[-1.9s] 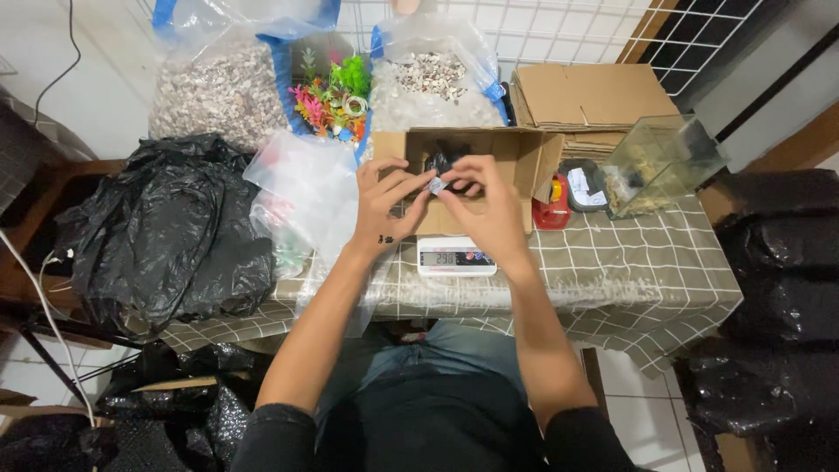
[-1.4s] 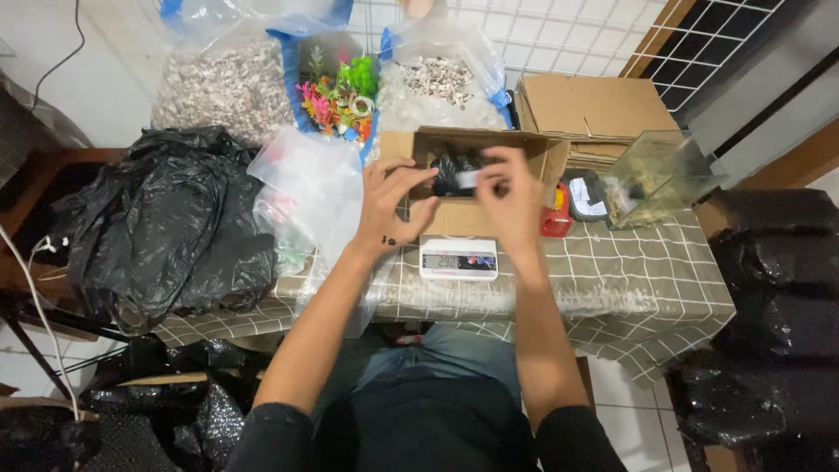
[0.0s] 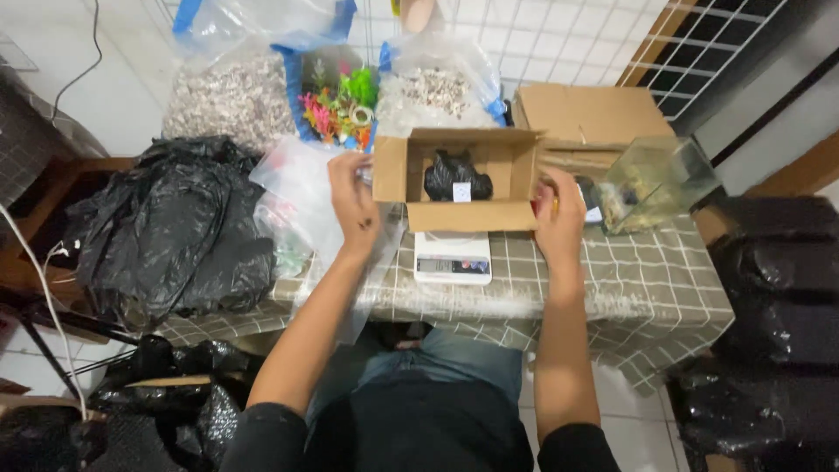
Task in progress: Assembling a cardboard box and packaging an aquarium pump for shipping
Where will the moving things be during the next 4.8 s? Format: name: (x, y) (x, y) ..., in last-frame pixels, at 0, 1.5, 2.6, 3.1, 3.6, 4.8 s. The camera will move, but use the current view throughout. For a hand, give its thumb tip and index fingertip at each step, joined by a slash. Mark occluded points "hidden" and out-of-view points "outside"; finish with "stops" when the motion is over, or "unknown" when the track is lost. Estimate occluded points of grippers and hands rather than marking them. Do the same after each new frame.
clear plastic bag: (354, 282) (354, 282) (354, 282) (366, 278) (370, 281) (335, 221)
left hand: (353, 180)/(371, 157) (407, 179)/(416, 152) (501, 254)/(491, 251) (372, 230)/(375, 224) (387, 244)/(394, 233) (491, 258)/(510, 237)
right hand: (549, 186)/(541, 169) (492, 194)/(508, 158) (566, 210)/(570, 212) (555, 212)/(562, 212) (553, 212)/(560, 213) (562, 213)/(566, 226)

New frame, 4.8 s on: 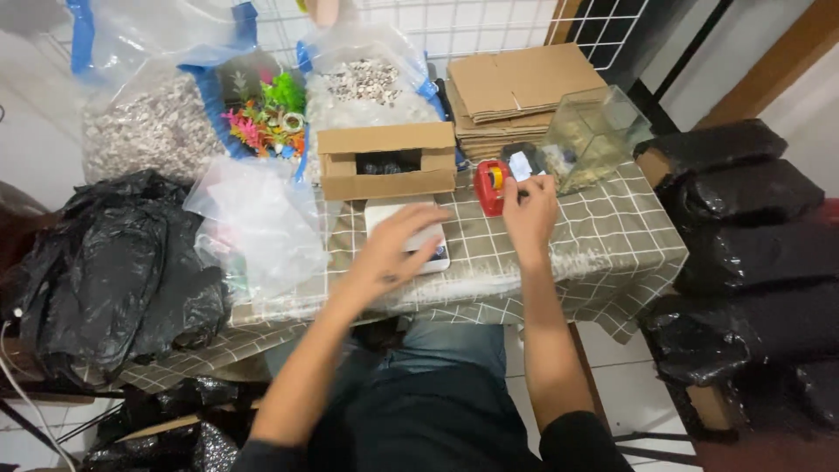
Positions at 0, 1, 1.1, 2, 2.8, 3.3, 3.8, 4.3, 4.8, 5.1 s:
left hand: (438, 241)/(453, 217) (498, 213)/(508, 178) (496, 213)/(505, 178) (493, 215)/(498, 183) (493, 215)/(498, 164) (494, 217)/(498, 169) (491, 219)/(498, 173) (492, 216)/(498, 166) (492, 214)/(500, 168) (494, 215)/(505, 173)
right hand: (508, 182)/(514, 193) (507, 189)/(509, 195) (507, 190)/(509, 197) (504, 188)/(504, 189) (505, 189)/(506, 191) (512, 192)/(529, 184) (507, 195)/(525, 189) stops

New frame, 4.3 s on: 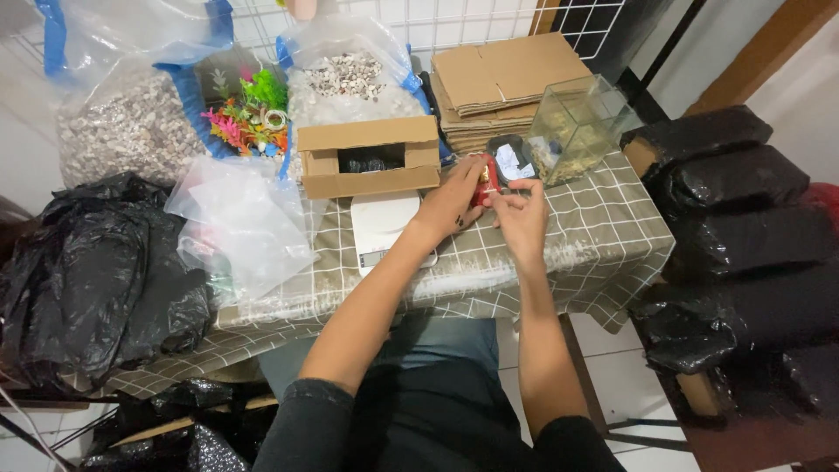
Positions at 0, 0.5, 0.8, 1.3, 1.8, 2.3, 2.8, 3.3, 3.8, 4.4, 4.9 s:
strip of clear tape: hidden hidden hidden (494, 193) (494, 199) (500, 189) (366, 204) (368, 207) (365, 204) (363, 208) (392, 190)
left hand: (481, 211)/(486, 161) (482, 209)/(488, 162) (483, 210)/(493, 168) (484, 212)/(491, 180) (484, 209)/(488, 181) (481, 222)/(495, 178) (362, 207)/(365, 204) (368, 211)/(357, 188) (362, 208)/(345, 187) (361, 210)/(346, 190) (323, 192)/(310, 170)
right hand: (492, 195)/(511, 185) (494, 195)/(512, 185) (493, 195)/(512, 183) (496, 195)/(514, 181) (493, 201)/(511, 180) (509, 192)/(530, 176) (380, 200)/(392, 177) (376, 205)/(380, 180) (374, 206)/(377, 182) (370, 206)/(365, 205) (389, 188)/(387, 183)

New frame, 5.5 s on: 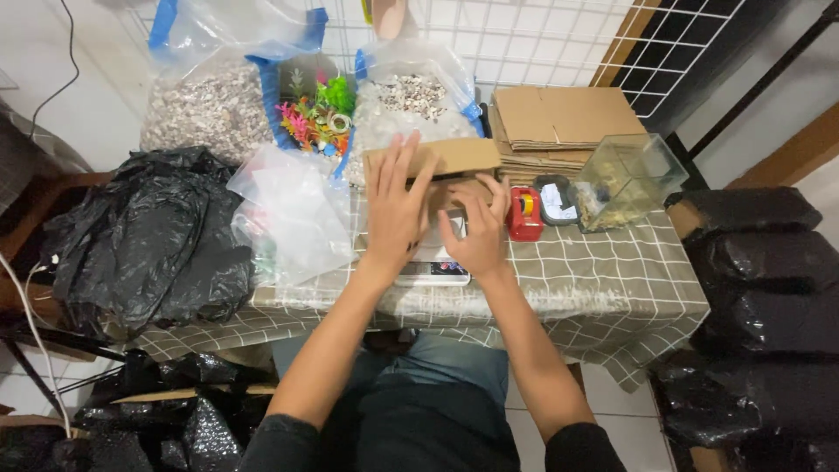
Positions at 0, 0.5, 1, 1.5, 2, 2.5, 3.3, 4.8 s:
strip of clear tape: (446, 206) (450, 205) (431, 192) (438, 190) (438, 189) (437, 189) hidden hidden
left hand: (430, 184)/(439, 154) (414, 181)/(424, 165) (415, 191)/(418, 183) (436, 219)/(426, 189) (436, 218)/(425, 198) (436, 215)/(422, 199) (428, 205)/(413, 177) (422, 203)/(404, 183)
right hand: (441, 208)/(451, 199) (446, 208)/(453, 202) (430, 191)/(433, 192) (442, 192)/(441, 196) (440, 190)/(442, 200) (439, 189)/(450, 202) (455, 204)/(454, 192) (429, 197)/(449, 187)

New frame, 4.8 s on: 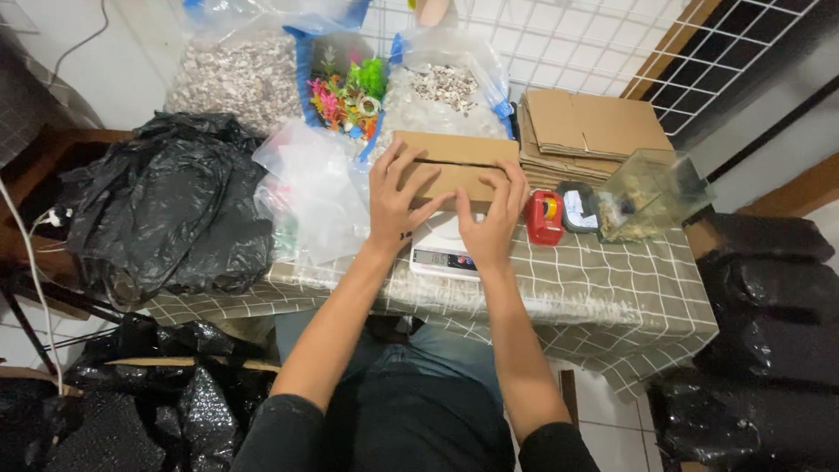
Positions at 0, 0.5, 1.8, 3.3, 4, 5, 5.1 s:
small brown cardboard box: (455, 169) (454, 167) (454, 168) (421, 167) stops
black bubble wrap sheet: hidden hidden hidden (109, 399) (109, 376) (76, 425) (53, 445)
left hand: (452, 192)/(437, 170) (452, 190)/(439, 171) (448, 187)/(441, 165) (207, 346)/(168, 339) (116, 418)/(123, 399) (85, 454)/(97, 449) outside
right hand: (459, 187)/(481, 179) (461, 187)/(479, 184) (463, 189)/(475, 170) (193, 352)/(180, 350) (195, 349)/(198, 339) (164, 377)/(156, 367) (178, 392)/(169, 363)

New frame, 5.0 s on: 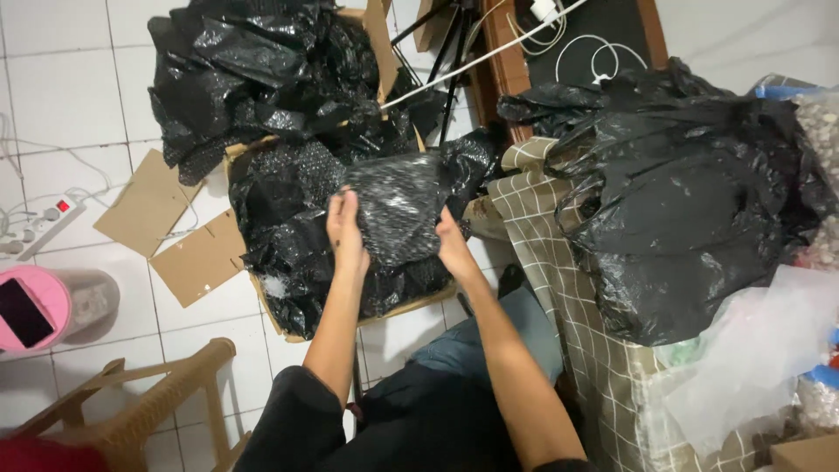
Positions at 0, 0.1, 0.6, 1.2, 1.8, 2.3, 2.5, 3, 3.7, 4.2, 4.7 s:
black bubble wrap sheet: (393, 207) (375, 203) (329, 185) (326, 186) (326, 186) (326, 186) (326, 186) (326, 186) (326, 186) (324, 158) hidden
crumpled black bubble wrap sheet: hidden hidden (434, 250) (433, 236) (416, 170) (388, 138) (475, 110) (462, 106) (448, 164) (424, 206) (392, 151)
left hand: (353, 193)/(357, 196) (322, 188)/(330, 194) (271, 203)/(269, 200) (390, 221)/(380, 214) (354, 182)/(372, 175) (298, 169)/(310, 154) (337, 167)/(332, 157) (416, 181)/(410, 157) (336, 180)/(327, 171) (341, 192)/(332, 186) (408, 202)/(387, 150)
right hand: (432, 219)/(428, 191) (419, 231)/(433, 197) (471, 195)/(470, 185) (487, 192)/(493, 187) (528, 161)/(549, 132) (453, 198)/(455, 182) (514, 166)/(515, 151) (471, 183)/(459, 168) (502, 177)/(524, 158) (385, 239)/(385, 214) (409, 219)/(402, 205)

